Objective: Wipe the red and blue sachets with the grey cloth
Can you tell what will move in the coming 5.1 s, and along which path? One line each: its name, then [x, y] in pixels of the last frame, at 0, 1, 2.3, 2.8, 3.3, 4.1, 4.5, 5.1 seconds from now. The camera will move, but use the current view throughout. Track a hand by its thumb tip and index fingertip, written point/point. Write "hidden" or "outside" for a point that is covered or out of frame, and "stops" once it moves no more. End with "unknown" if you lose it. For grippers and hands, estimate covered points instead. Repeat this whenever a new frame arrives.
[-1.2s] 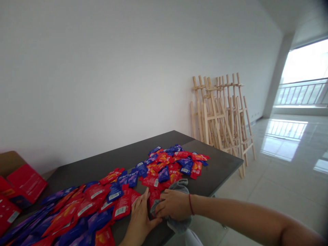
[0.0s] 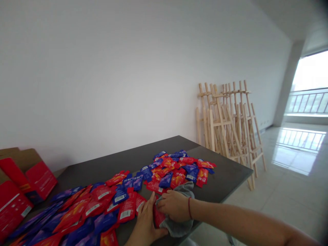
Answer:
grey cloth: [179, 217] [186, 221] [193, 213] [190, 206] [181, 218] [180, 221] [171, 211] [184, 218]
red sachet: [159, 215] [158, 209] hidden [164, 203] [156, 210] [156, 206] [154, 215] [159, 211]
right hand: [166, 217]/[162, 213] [175, 231]/[164, 228] [183, 213]/[173, 208] [180, 201]/[169, 194] [170, 220]/[159, 213] [166, 232]/[157, 230] [158, 209]/[154, 203] [174, 224]/[160, 222]

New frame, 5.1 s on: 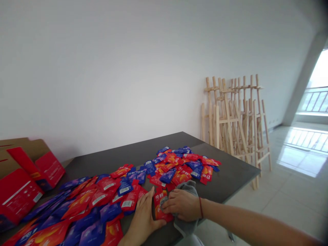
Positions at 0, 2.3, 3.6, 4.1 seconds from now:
grey cloth: [187, 213] [183, 203] [185, 205] [180, 207]
red sachet: [162, 206] [107, 182] [107, 169] [107, 169]
blue sachet: hidden hidden [155, 191] [157, 208]
left hand: [161, 222]/[155, 189] [108, 186]/[106, 193] [148, 183]/[151, 183] [154, 213]/[154, 197]
right hand: [177, 218]/[163, 215] [175, 207]/[168, 201] [177, 204]/[169, 198] [168, 218]/[157, 211]

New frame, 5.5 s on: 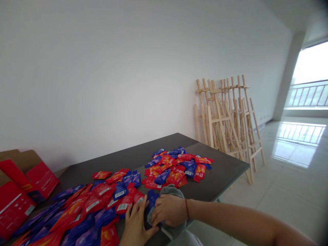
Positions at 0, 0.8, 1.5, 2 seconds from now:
grey cloth: [171, 209] [179, 209] [167, 205] [172, 207]
blue sachet: [152, 204] [158, 209] [145, 200] [152, 201]
left hand: [150, 227]/[149, 198] [158, 225]/[157, 200] [146, 206]/[139, 189] [147, 218]/[151, 213]
right hand: [163, 224]/[154, 227] [171, 217]/[159, 212] [154, 208]/[144, 199] [161, 214]/[152, 211]

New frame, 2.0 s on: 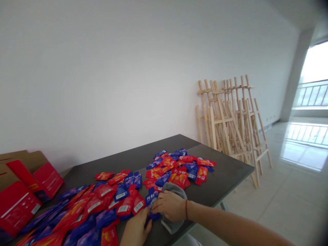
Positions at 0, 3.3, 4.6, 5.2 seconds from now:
grey cloth: [173, 210] [174, 198] [177, 199] [177, 206]
blue sachet: [152, 203] [98, 190] [101, 179] [101, 179]
left hand: [148, 220]/[152, 216] [89, 197]/[88, 203] [150, 194]/[155, 196] [155, 216]/[152, 195]
right hand: [162, 217]/[152, 214] [153, 210]/[153, 202] [163, 199]/[158, 195] [164, 214]/[156, 212]

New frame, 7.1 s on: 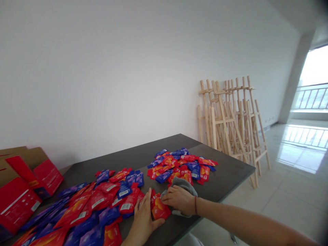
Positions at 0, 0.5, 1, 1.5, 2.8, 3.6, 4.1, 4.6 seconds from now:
grey cloth: [182, 195] [173, 189] [172, 191] [173, 195] [183, 204] [177, 203] [178, 193] [175, 195]
red sachet: [159, 207] [157, 209] [158, 210] [156, 207] [157, 205] [157, 206] [146, 198] [138, 187]
left hand: [158, 220]/[151, 191] [157, 220]/[147, 190] [158, 221]/[149, 190] [157, 220]/[149, 192] [157, 220]/[151, 192] [156, 222]/[152, 191] [140, 184]/[141, 177] unknown
right hand: [170, 212]/[162, 205] [155, 204]/[154, 200] [156, 210]/[152, 208] [159, 216]/[155, 213] [172, 218]/[164, 219] [162, 213]/[156, 209] [163, 196]/[157, 193] [162, 205]/[158, 204]

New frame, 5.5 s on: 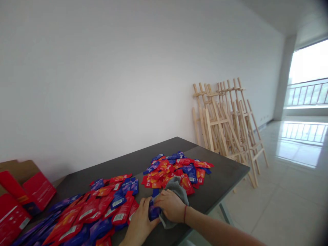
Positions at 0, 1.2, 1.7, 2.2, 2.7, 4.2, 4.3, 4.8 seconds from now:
grey cloth: [174, 201] [178, 201] [169, 195] [176, 208] [182, 207] [178, 197] stops
blue sachet: [154, 206] [157, 217] [158, 222] [158, 216] [158, 214] [161, 214] [163, 213] [155, 195]
left hand: [157, 219]/[153, 200] [153, 218]/[150, 202] [154, 226]/[149, 199] [158, 229]/[154, 198] [160, 230]/[152, 194] [163, 227]/[160, 207] [168, 224]/[161, 207] [151, 201]/[156, 199]
right hand: [163, 212]/[154, 209] [165, 219]/[155, 211] [154, 215]/[152, 209] [165, 223]/[153, 221] [177, 224]/[161, 226] [168, 205]/[157, 200] [167, 201]/[158, 195] [165, 201]/[157, 194]

